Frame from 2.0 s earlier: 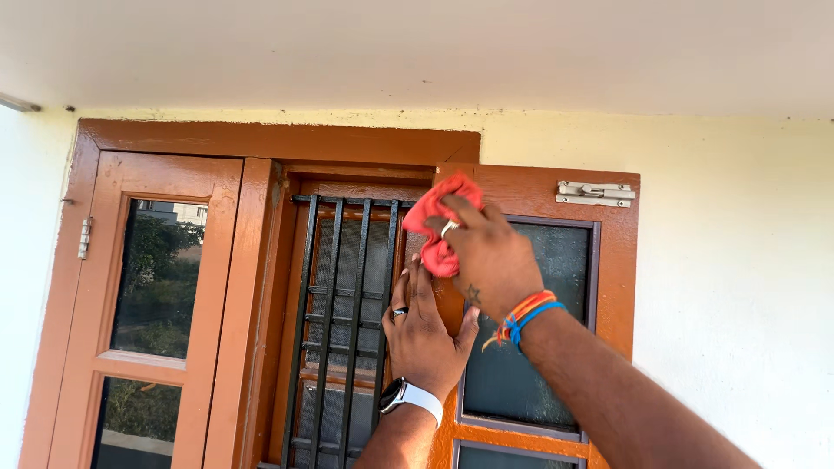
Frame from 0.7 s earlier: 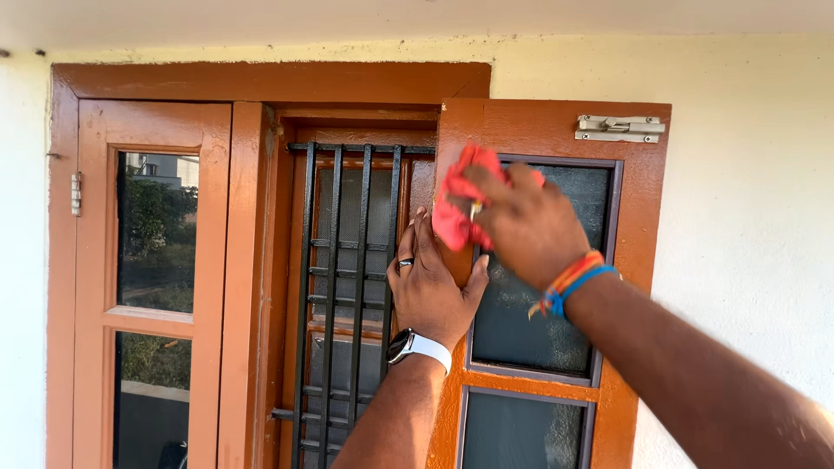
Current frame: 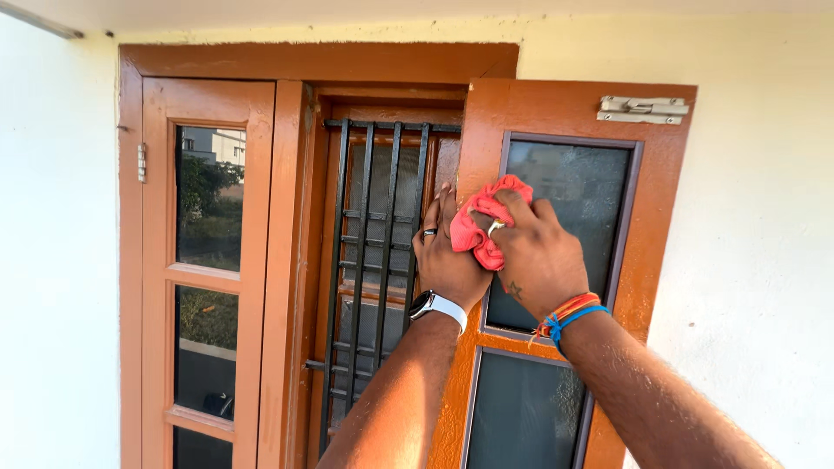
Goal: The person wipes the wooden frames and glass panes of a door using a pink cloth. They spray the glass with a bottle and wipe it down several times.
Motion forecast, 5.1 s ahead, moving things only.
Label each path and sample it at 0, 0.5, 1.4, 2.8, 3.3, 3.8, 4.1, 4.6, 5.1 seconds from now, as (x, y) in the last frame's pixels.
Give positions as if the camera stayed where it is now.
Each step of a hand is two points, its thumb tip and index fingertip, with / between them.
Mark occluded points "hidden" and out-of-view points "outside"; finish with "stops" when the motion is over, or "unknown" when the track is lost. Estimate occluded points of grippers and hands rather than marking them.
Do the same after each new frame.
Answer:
pink cloth: (485, 219) (515, 115) (679, 97) (731, 118) (629, 255) (608, 301) (638, 171) (590, 334) (617, 214)
left hand: (496, 238)/(451, 188) (498, 231)/(445, 182) (504, 231)/(451, 181) (500, 239)/(448, 188) (500, 239)/(447, 186) (535, 277)/(525, 226) (542, 281)/(528, 230) (543, 281)/(517, 230) (542, 281)/(521, 231)
right hand: (506, 252)/(482, 226) (528, 143)/(507, 111) (697, 147)/(682, 117) (741, 131)/(743, 113) (636, 290)/(644, 284) (635, 324)/(623, 307) (651, 200)/(645, 179) (591, 364)/(597, 345) (626, 255)/(615, 225)

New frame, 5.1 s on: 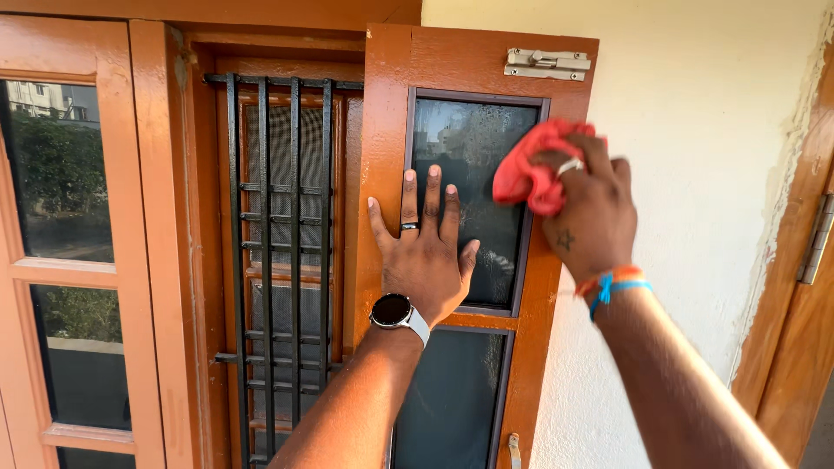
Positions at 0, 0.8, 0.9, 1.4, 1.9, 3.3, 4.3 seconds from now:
pink cloth: (542, 167) (544, 116) (536, 128) (506, 344) (482, 130) (432, 279) (499, 144)
left hand: (473, 240)/(449, 190) (456, 231)/(453, 189) (452, 231)/(452, 189) (419, 258)/(401, 208) (428, 269)/(401, 207) (440, 311)/(387, 206) (437, 275)/(398, 210)
right hand: (550, 208)/(540, 178) (558, 143)/(548, 111) (550, 148)/(547, 131) (511, 375)/(508, 327) (497, 154)/(490, 137) (437, 308)/(434, 298) (519, 168)/(505, 130)

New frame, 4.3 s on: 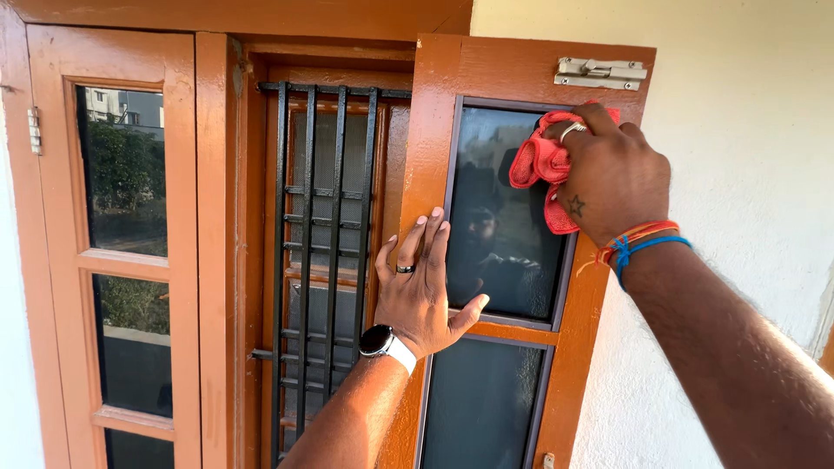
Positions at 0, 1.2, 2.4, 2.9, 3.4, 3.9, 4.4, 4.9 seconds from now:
pink cloth: (550, 159) (491, 113) (454, 160) (417, 313) (416, 284) (393, 402) (413, 349) outside
left hand: (478, 294)/(441, 225) (501, 316)/(441, 211) (402, 388)/(360, 291) (406, 389)/(363, 294) (424, 387)/(386, 286) (401, 444)/(371, 350) (408, 352)/(402, 299) (394, 351)/(407, 291)
right hand: (571, 185)/(558, 144) (496, 128)/(479, 94) (470, 202)/(453, 186) (425, 355)/(419, 342) (408, 335)/(402, 317) (387, 446)/(385, 426) (399, 404)/(393, 388) outside

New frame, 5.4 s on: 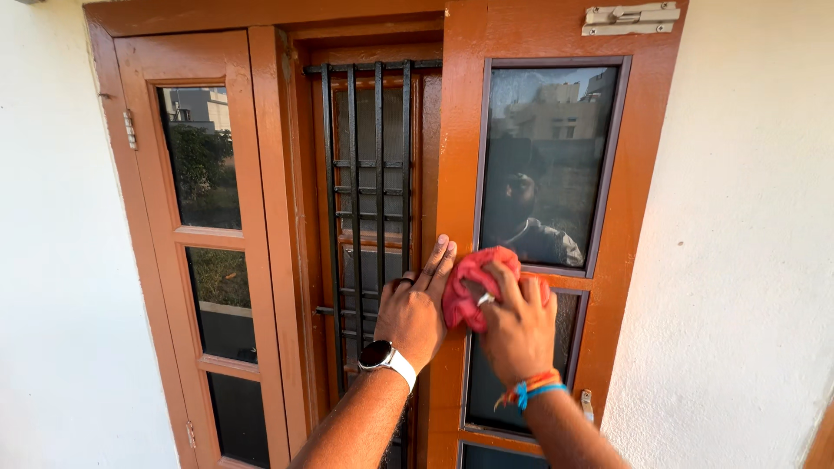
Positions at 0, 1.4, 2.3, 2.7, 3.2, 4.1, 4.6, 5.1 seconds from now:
pink cloth: (485, 285) (493, 354) (556, 360) (542, 381) (554, 398) (563, 432) (560, 421) outside
left hand: (436, 300)/(450, 243) (442, 369)/(440, 304) (461, 385)/(448, 310) (489, 352)/(489, 279) (498, 347)/(490, 269) (505, 342)/(496, 270) (510, 348)/(500, 273) (515, 348)/(507, 274)
right hand: (480, 333)/(479, 321) (490, 389)/(481, 364) (550, 389)/(537, 362) (550, 407)/(537, 384) (565, 428)/(545, 392) (568, 463)/(571, 427) (555, 447)/(569, 418) outside

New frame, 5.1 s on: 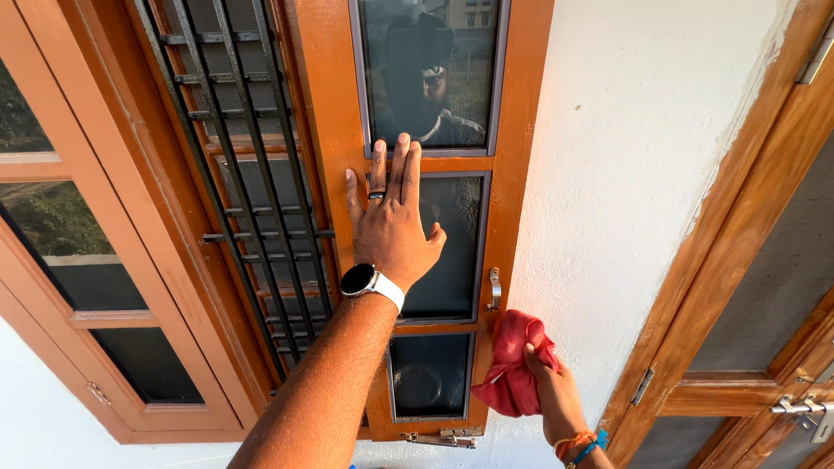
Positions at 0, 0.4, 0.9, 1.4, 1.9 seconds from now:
pink cloth: (516, 365) (504, 365) (487, 362) (486, 344) (484, 369)
left hand: (430, 223)/(412, 141) (504, 323)/(456, 265) (487, 312)/(457, 331) (488, 281)/(472, 285) (478, 307)/(460, 316)
right hand: (529, 347)/(523, 341) (527, 331)/(508, 325) (524, 316)/(515, 318) (497, 284)/(491, 298) (497, 313)/(494, 322)

